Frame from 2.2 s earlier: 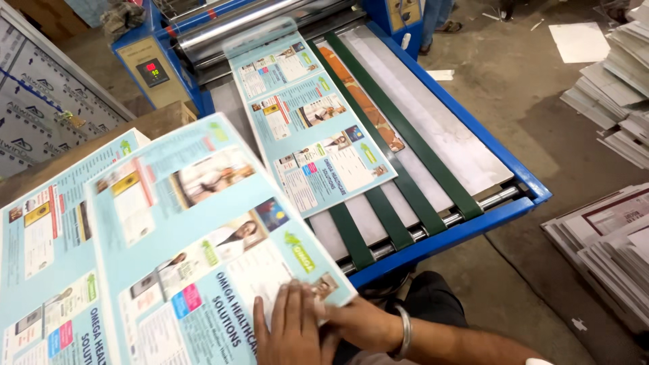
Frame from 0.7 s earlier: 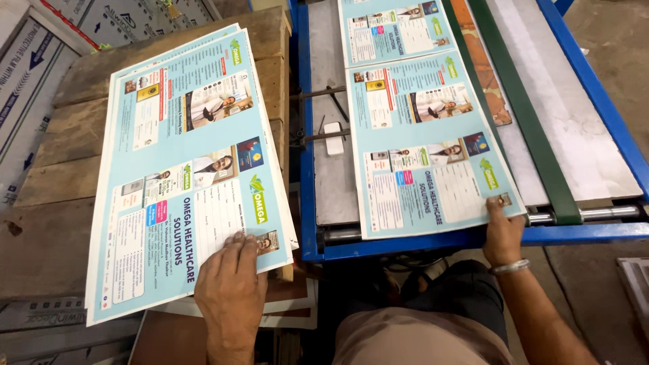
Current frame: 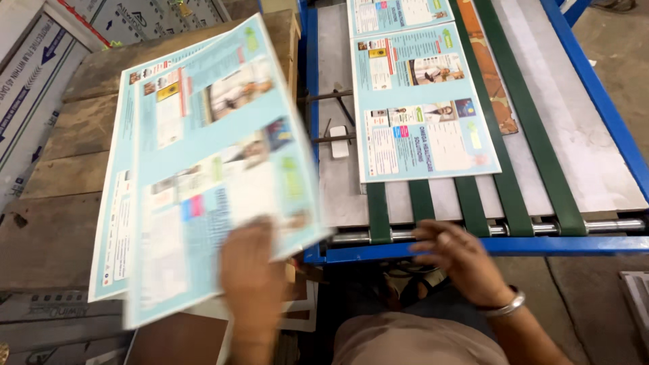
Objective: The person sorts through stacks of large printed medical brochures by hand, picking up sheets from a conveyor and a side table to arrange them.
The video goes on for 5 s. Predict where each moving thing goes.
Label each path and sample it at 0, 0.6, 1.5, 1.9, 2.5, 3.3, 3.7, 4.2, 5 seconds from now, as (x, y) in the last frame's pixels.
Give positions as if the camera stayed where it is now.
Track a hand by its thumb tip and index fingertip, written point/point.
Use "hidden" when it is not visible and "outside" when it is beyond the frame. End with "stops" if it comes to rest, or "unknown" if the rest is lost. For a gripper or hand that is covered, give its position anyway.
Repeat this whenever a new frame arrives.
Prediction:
light blue printed brochure sheet: (218, 167) (461, 151) (440, 153) (429, 125) (401, 26) (401, 26) (401, 26) (401, 26) hidden
light blue printed brochure sheet: (117, 182) (117, 182) (197, 161) (192, 162) (302, 170) (445, 180) (438, 149) (391, 30) (391, 30)
light blue printed brochure sheet: hidden hidden hidden hidden (160, 177) (197, 163) (198, 158) (193, 158) (404, 125)
left hand: (276, 258)/(271, 221) (278, 254)/(252, 227) (269, 258)/(260, 238) (268, 263)/(258, 239) (392, 285)/(376, 238) (265, 257)/(260, 229) (268, 256)/(262, 228) (259, 261)/(253, 231) (314, 258)/(286, 215)
right hand: (443, 237)/(425, 225) (505, 228)/(508, 219) (489, 224)/(491, 221) (488, 202)/(480, 203) (409, 239)/(393, 227) (527, 277)/(519, 274) (514, 231)/(508, 235) (496, 205)/(487, 202) (477, 207)/(482, 200)

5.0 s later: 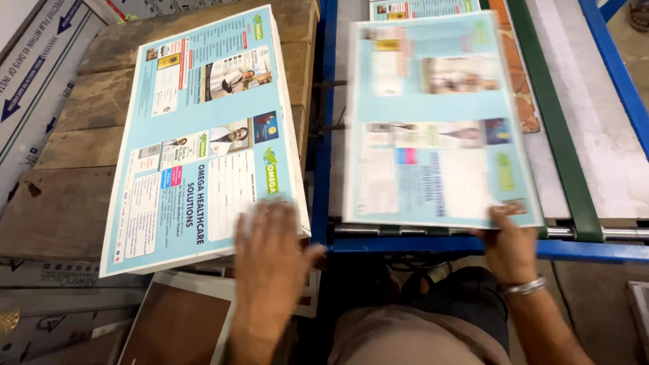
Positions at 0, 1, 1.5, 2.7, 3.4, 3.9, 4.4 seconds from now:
light blue printed brochure sheet: (436, 117) (458, 137) (431, 14) (431, 14) (431, 14) (431, 14) hidden
light blue printed brochure sheet: (203, 134) (211, 138) (207, 138) (470, 170) (456, 138) outside outside
light blue printed brochure sheet: hidden hidden hidden (212, 134) (214, 142) (197, 148) (335, 141)
left hand: (323, 248)/(296, 204) (285, 235)/(282, 214) (271, 246)/(268, 216) (286, 233)/(286, 211) (278, 233)/(280, 216) (247, 240)/(252, 208) (383, 272)/(361, 223)
right hand: (491, 205)/(496, 199) (511, 228)/(512, 227) (502, 208)/(491, 208) (546, 256)/(553, 248) (514, 215)/(516, 213) (480, 218)/(466, 210) (444, 215)/(434, 205)

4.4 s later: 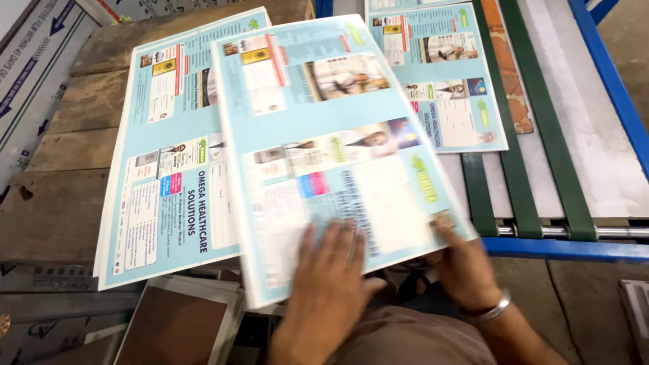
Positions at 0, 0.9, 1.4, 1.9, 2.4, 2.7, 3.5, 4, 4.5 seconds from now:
light blue printed brochure sheet: (330, 152) (450, 179) (447, 133) (421, 7) stops
light blue printed brochure sheet: (172, 157) (204, 145) (202, 145) (192, 142) (187, 154) (308, 154) (446, 155) (438, 109) outside
light blue printed brochure sheet: hidden hidden hidden hidden (278, 202) (278, 202) (206, 142) (208, 141) (180, 154)
left hand: (378, 280)/(356, 231) (278, 238)/(278, 219) (276, 245)/(276, 221) (263, 259)/(246, 225) (218, 247)/(217, 217) (388, 272)/(380, 228) (266, 232)/(262, 217) (274, 249)/(264, 221) (228, 231)/(224, 208)
right hand: (439, 221)/(429, 211) (523, 268)/(518, 268) (501, 213)/(495, 211) (468, 307)/(469, 294) (452, 299)/(449, 291) (415, 252)/(398, 233) (500, 237)/(509, 229) (491, 186)/(483, 186) (445, 227)/(432, 215)

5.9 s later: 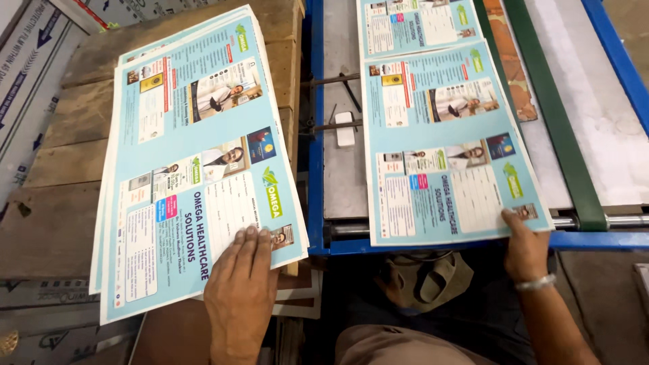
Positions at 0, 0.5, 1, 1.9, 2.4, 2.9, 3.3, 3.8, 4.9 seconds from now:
light blue printed brochure sheet: (448, 142) (412, 15) (412, 15) (412, 15) (412, 15) (412, 15) hidden hidden hidden
light blue printed brochure sheet: (198, 164) (193, 165) (231, 177) (462, 173) (446, 135) (434, 85) stops
light blue printed brochure sheet: hidden hidden (118, 200) (195, 160) (198, 170) (178, 180) (309, 162) (469, 141) (446, 115)
light blue printed brochure sheet: hidden hidden hidden hidden hidden (286, 217) (286, 217) (199, 151) (201, 167)
left hand: (272, 260)/(264, 232) (273, 272)/(262, 239) (306, 262)/(305, 233) (277, 258)/(272, 232) (274, 258)/(271, 237) (230, 275)/(228, 238) (402, 284)/(382, 231) (283, 246)/(278, 219) (279, 252)/(276, 225)
right hand: (506, 213)/(512, 202) (501, 191)/(489, 192) (419, 259)/(395, 237) (533, 261)/(541, 247) (506, 201)/(509, 195) (478, 212)/(465, 207) (412, 252)/(395, 237) (530, 217)/(537, 206) (500, 203)/(490, 199)

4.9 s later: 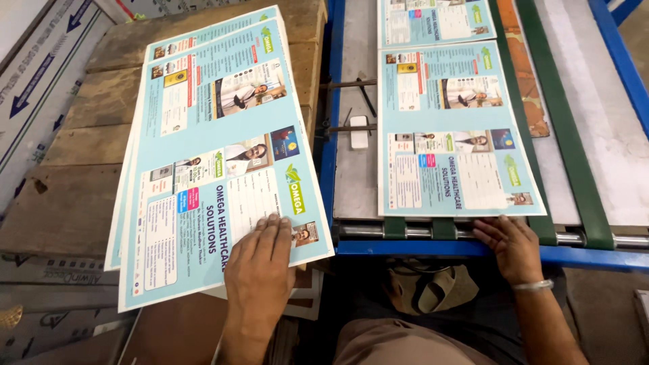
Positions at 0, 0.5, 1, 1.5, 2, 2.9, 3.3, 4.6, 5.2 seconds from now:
light blue printed brochure sheet: (454, 127) (436, 45) (436, 45) (436, 45) (436, 45) hidden hidden hidden hidden
light blue printed brochure sheet: (218, 160) (324, 158) (468, 154) (465, 194) (459, 149) (421, 27) (421, 27) (421, 27) hidden
light blue printed brochure sheet: hidden (170, 169) (170, 169) (211, 146) (215, 147) (310, 155) (451, 138) (442, 114) (442, 114)
light blue printed brochure sheet: hidden hidden hidden hidden hidden (156, 149) (156, 149) (204, 147) (313, 157)
left hand: (285, 249)/(284, 222) (413, 261)/(403, 224) (317, 244)/(300, 212) (283, 228)/(282, 216) (284, 228)/(284, 219) (400, 288)/(384, 238) (285, 241)/(257, 208) (269, 246)/(268, 225) (420, 291)/(405, 241)
right hand: (503, 216)/(494, 211) (441, 252)/(422, 229) (554, 227)/(548, 214) (541, 286)/(539, 279) (515, 219)/(516, 213) (414, 247)/(395, 236) (525, 221)/(524, 216) (505, 221)/(494, 217) (433, 249)/(418, 227)

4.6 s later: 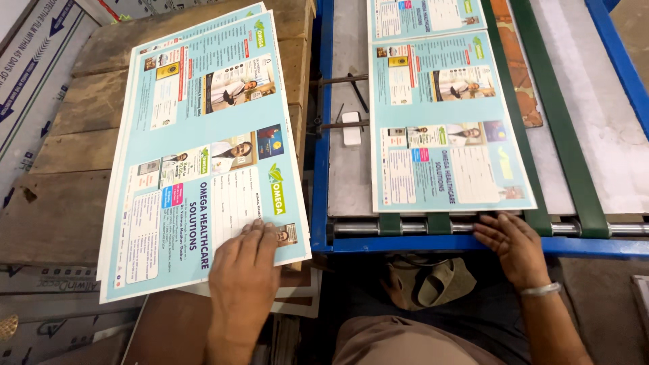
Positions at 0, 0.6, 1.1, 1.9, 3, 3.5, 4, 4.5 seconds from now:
light blue printed brochure sheet: (203, 150) (313, 157) (469, 151) (458, 155) (427, 44) stops
light blue printed brochure sheet: hidden (157, 170) (157, 170) (203, 150) (333, 156) (471, 163) (459, 175) (451, 127)
light blue printed brochure sheet: hidden hidden hidden hidden (167, 158) (167, 158) (203, 147) (201, 147)
left hand: (271, 248)/(269, 227) (424, 288)/(408, 239) (290, 247)/(275, 216) (282, 244)/(272, 226) (391, 287)/(366, 234) (285, 241)/(268, 212) (284, 241)/(270, 219) (280, 255)/(268, 222)
right hand: (505, 215)/(494, 212) (436, 246)/(419, 224) (549, 226)/(556, 210) (524, 230)/(525, 224) (443, 230)/(436, 228) (546, 242)/(551, 233) (531, 259)/(533, 251) (510, 208)/(503, 204)

